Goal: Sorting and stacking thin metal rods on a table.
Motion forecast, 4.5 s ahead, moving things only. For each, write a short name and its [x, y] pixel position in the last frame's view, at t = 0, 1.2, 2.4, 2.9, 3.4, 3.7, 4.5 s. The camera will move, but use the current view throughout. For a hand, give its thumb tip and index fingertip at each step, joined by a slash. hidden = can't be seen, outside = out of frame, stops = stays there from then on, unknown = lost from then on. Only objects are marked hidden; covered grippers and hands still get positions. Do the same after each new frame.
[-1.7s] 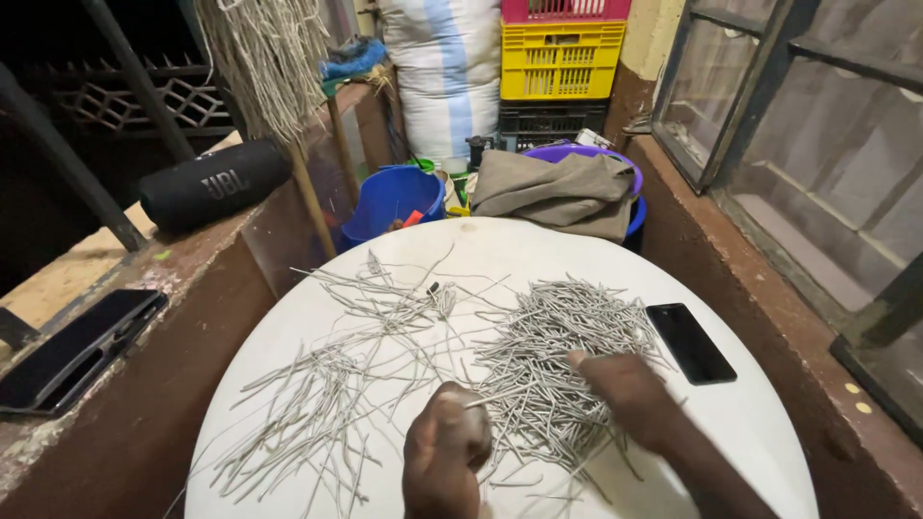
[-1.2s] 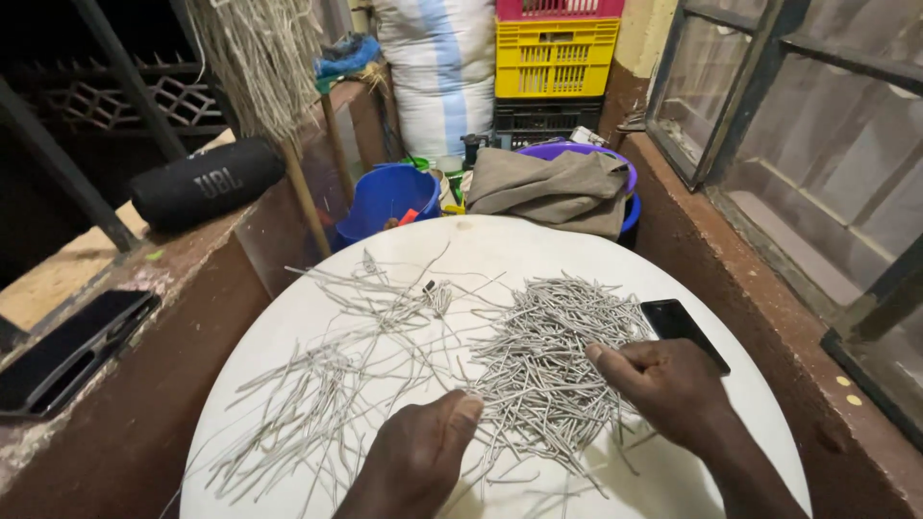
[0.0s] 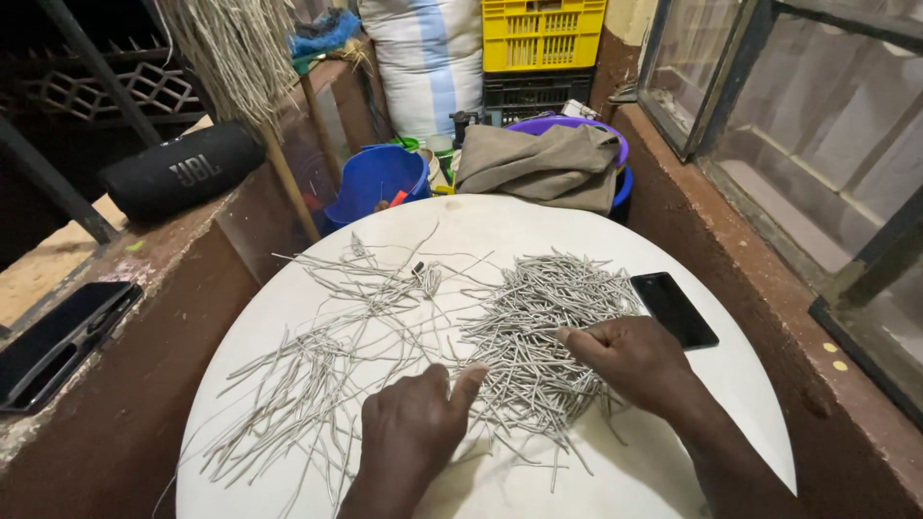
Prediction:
thin grey metal rod: [522, 350] [539, 345] [539, 394] [514, 383] [488, 382] [479, 371] [504, 372]
left hand: [475, 368]/[445, 405] [503, 364]/[499, 383] [512, 387]/[536, 403] [475, 383]/[507, 385] [451, 393]/[440, 405] [448, 364]/[477, 374] [469, 369]/[487, 378]
right hand: [559, 335]/[614, 367] [573, 324]/[629, 367] [539, 365]/[601, 395] [525, 365]/[565, 408] [509, 370]/[570, 409] [498, 372]/[525, 439] [526, 361]/[572, 415]

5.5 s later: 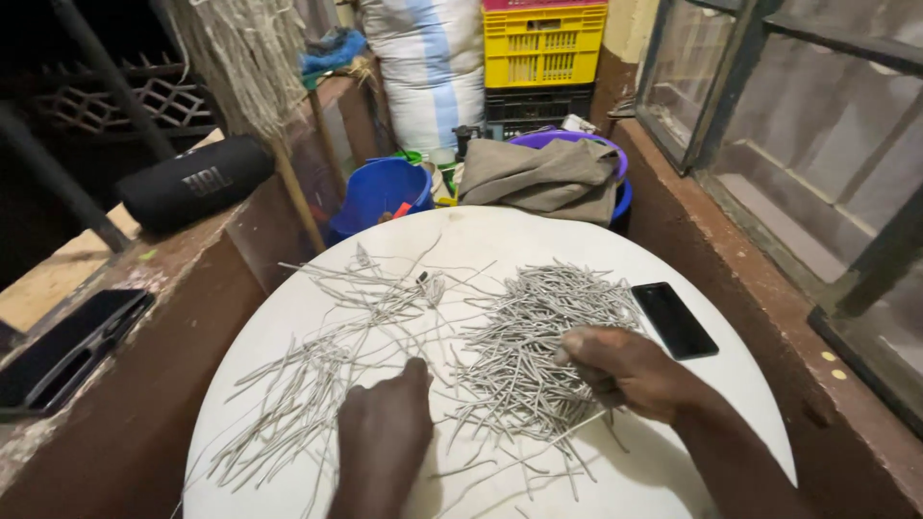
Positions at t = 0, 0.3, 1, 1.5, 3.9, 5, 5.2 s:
thin grey metal rod: [560, 352] [554, 347] [532, 354] [517, 356] [622, 239] [614, 300] [572, 319]
left hand: [430, 369]/[423, 377] [482, 370]/[481, 347] [484, 352]/[484, 357] [492, 356]/[500, 363] outside/[194, 514] [266, 458]/[266, 412] [484, 410]/[460, 344]
right hand: [574, 339]/[558, 366] [570, 333]/[554, 355] [554, 339]/[543, 371] [536, 361]/[530, 397] [683, 302]/[688, 329] [641, 300]/[624, 326] [595, 320]/[581, 349]

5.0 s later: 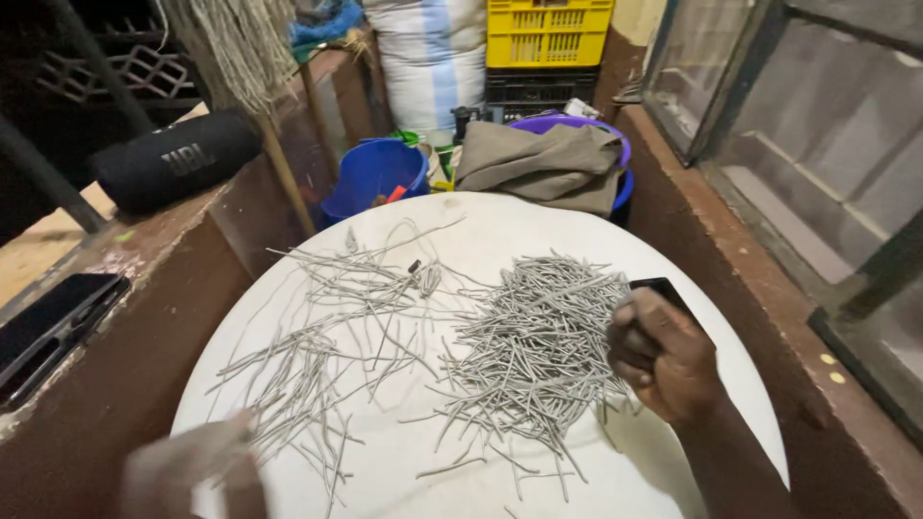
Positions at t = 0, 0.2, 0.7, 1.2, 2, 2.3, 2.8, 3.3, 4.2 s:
thin grey metal rod: [617, 297] [574, 316] [515, 315] [499, 317] [501, 323] [454, 335] [443, 360] [463, 375] [531, 315]
left hand: [258, 459]/[258, 412] [484, 416]/[460, 347] [450, 334]/[475, 335] [445, 317]/[442, 322] [423, 337]/[435, 347] [403, 319]/[408, 320] [397, 347]/[408, 334] [417, 359]/[426, 331] [459, 353]/[459, 349]
right hand: [644, 298]/[627, 325] [598, 319]/[582, 347] [573, 288]/[534, 304] [548, 313]/[547, 360] [555, 311]/[555, 364] [489, 333]/[505, 395] [480, 354]/[491, 412] [478, 363]/[453, 376] [593, 287]/[604, 341]

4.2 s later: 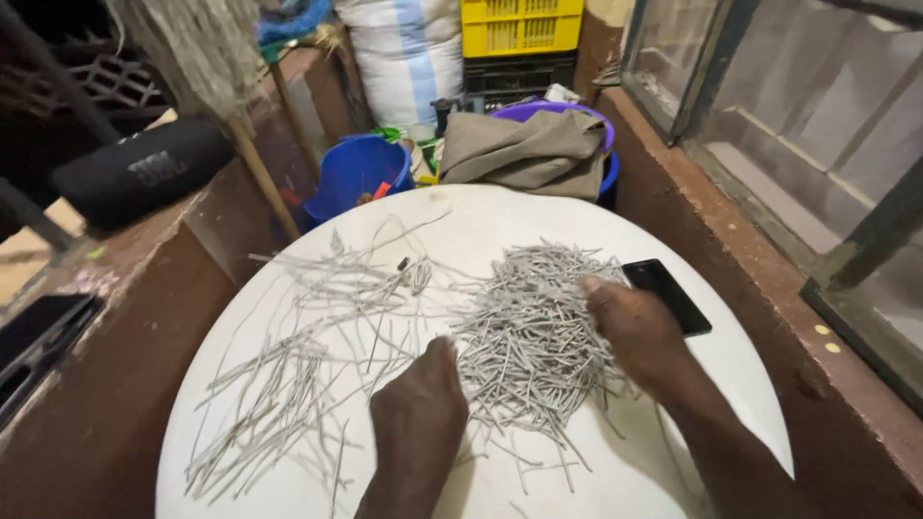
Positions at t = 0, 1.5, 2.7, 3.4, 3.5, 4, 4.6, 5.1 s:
thin grey metal rod: [526, 313] [501, 361] [500, 371] [482, 368] [468, 388] [472, 384] [517, 351] hidden
left hand: [455, 355]/[456, 351] [476, 377]/[482, 374] [474, 377]/[481, 366] [467, 391]/[459, 406] [459, 399]/[439, 420] [464, 391]/[443, 398] [488, 368]/[480, 324] [415, 338]/[410, 307]
right hand: [588, 281]/[602, 334] [519, 349]/[532, 397] [515, 352]/[528, 419] [493, 368]/[525, 423] [491, 374]/[513, 395] [494, 373]/[539, 408] [524, 340]/[515, 365] [518, 380]/[509, 404]

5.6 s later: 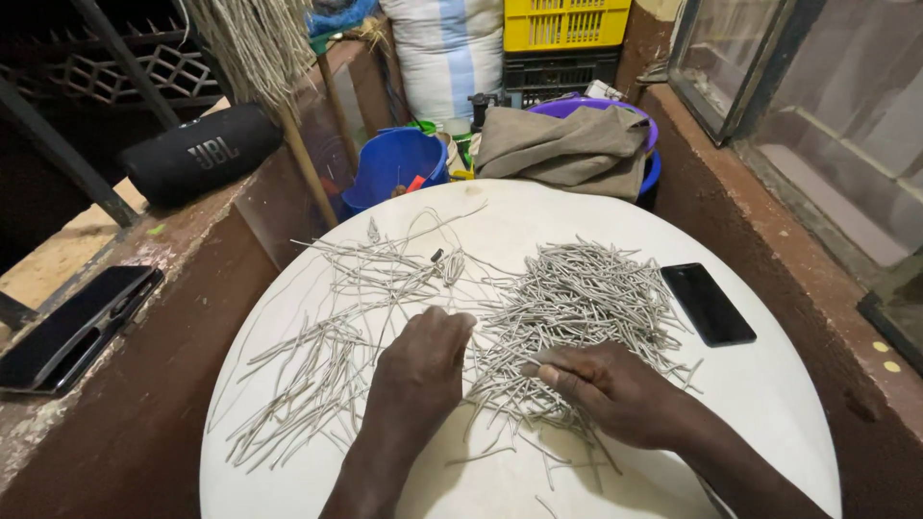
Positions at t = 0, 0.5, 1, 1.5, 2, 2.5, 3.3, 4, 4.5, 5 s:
long thin grey metal rod: [470, 326] [455, 341] [484, 355] [558, 327] [557, 328] [565, 321] [581, 319] [575, 343] [549, 334] [566, 338]
left hand: [464, 334]/[466, 332] [425, 324]/[436, 315] [416, 353]/[436, 340] [462, 379]/[468, 359] [458, 365]/[473, 343] [484, 376]/[491, 344] [464, 342]/[481, 325] [501, 372]/[520, 356] [489, 354]/[490, 351] [490, 355]/[485, 353]
right hand: [541, 375]/[547, 402] [530, 389]/[513, 411] [557, 357]/[552, 377] [614, 318]/[613, 326] [611, 323]/[617, 324] [617, 307]/[629, 307] [597, 316]/[619, 324] [572, 342]/[594, 348] [578, 328]/[601, 369] [598, 334]/[619, 340]

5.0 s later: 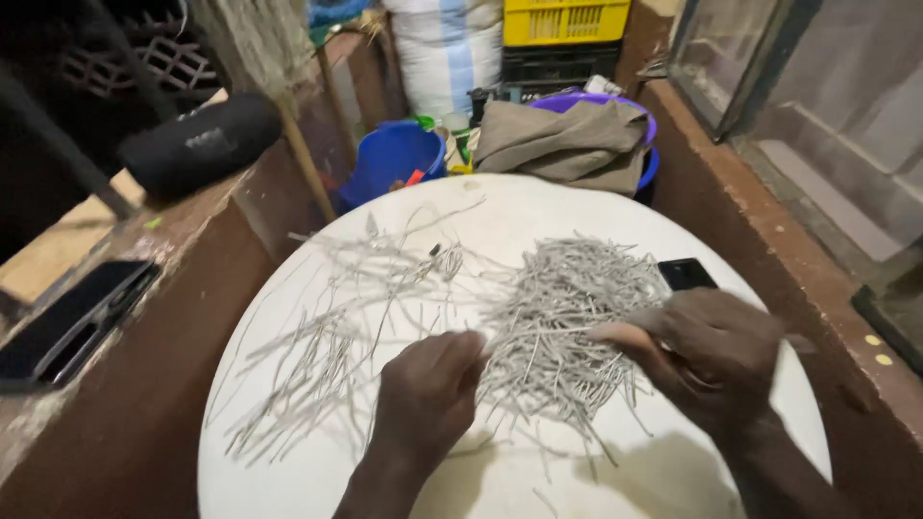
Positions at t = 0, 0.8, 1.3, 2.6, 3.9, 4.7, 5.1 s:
long thin grey metal rod: [562, 333] [554, 347] [553, 320] [540, 333] [500, 361] [530, 373] [534, 380]
left hand: [488, 351]/[482, 349] [521, 387]/[518, 372] [500, 375]/[506, 362] [496, 355]/[507, 352] [470, 355]/[489, 344] [487, 373]/[501, 359] [493, 386]/[503, 381]
right hand: [594, 329]/[615, 335] [574, 334]/[574, 364] [600, 312]/[600, 337] [578, 305]/[580, 326] [519, 370]/[539, 415] [550, 367]/[569, 386] [554, 376]/[609, 396]

